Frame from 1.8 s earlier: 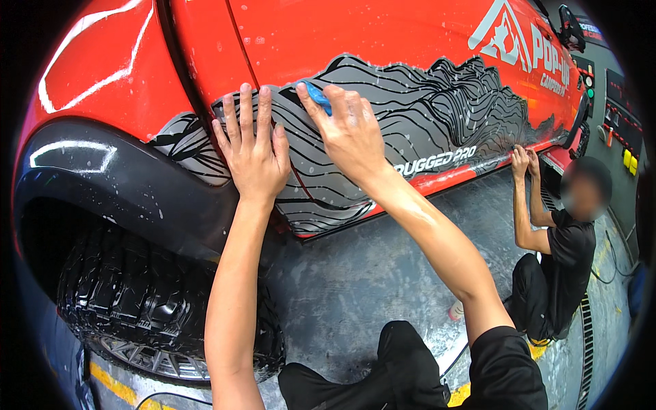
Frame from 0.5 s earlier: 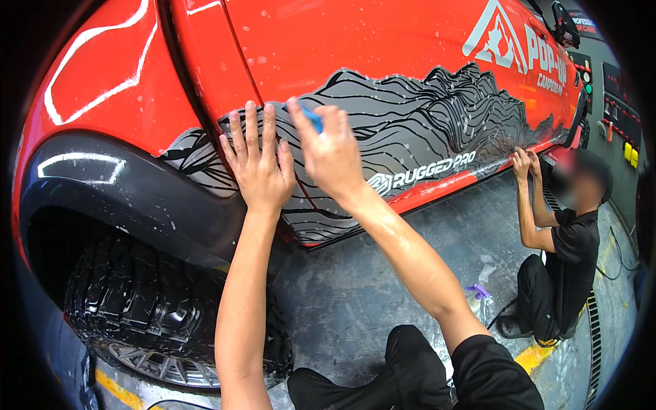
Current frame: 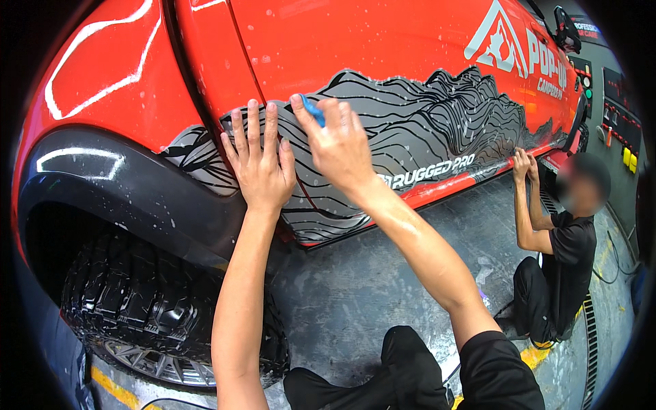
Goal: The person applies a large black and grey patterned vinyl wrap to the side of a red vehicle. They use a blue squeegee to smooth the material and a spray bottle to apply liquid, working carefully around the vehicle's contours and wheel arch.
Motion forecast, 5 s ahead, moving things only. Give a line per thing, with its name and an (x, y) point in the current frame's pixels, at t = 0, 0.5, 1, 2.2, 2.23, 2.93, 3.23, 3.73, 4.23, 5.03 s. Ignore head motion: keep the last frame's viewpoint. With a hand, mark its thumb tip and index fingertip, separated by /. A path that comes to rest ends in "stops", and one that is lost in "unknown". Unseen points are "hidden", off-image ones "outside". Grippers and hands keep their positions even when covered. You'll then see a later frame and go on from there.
blue squeegee: (314, 111) (344, 96) (338, 82) (297, 95) (289, 104) (343, 76) (386, 77) (384, 78) (406, 81) (440, 80)
right hand: (312, 130)/(299, 98) (323, 124)/(315, 84) (325, 98)/(316, 61) (293, 118)/(273, 79) (294, 118)/(273, 79) (326, 93)/(327, 54) (361, 91)/(370, 53) (371, 89)/(376, 53) (383, 96)/(386, 61) (409, 84)/(421, 55)

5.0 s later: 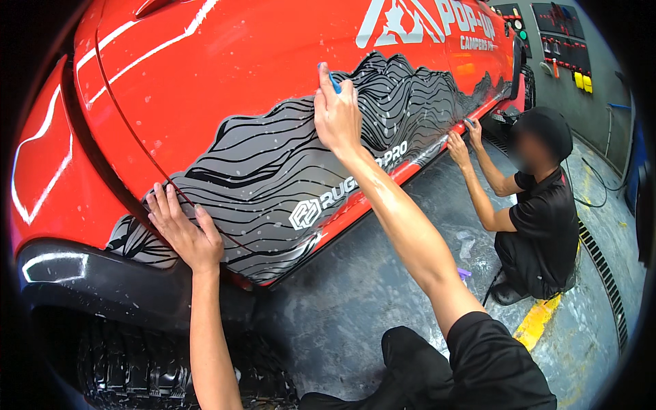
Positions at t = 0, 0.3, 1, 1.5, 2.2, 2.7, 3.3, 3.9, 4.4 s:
blue squeegee: (335, 84) (307, 90) (354, 62) (366, 58) (367, 57) (371, 60) (363, 59) stops
right hand: (305, 101)/(307, 67) (301, 98)/(301, 65) (345, 67)/(347, 45) (349, 63)/(353, 45) (349, 60)/(351, 45) (355, 62)/(361, 46) stops

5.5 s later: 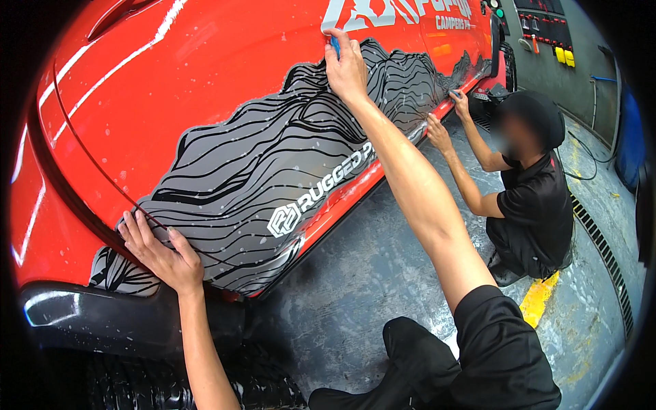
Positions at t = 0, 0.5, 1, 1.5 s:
blue squeegee: (335, 45) (347, 46) (334, 30) (336, 30)
right hand: (326, 46)/(328, 33) (338, 42)/(348, 24) (324, 31)/(331, 27) (326, 29)/(338, 29)

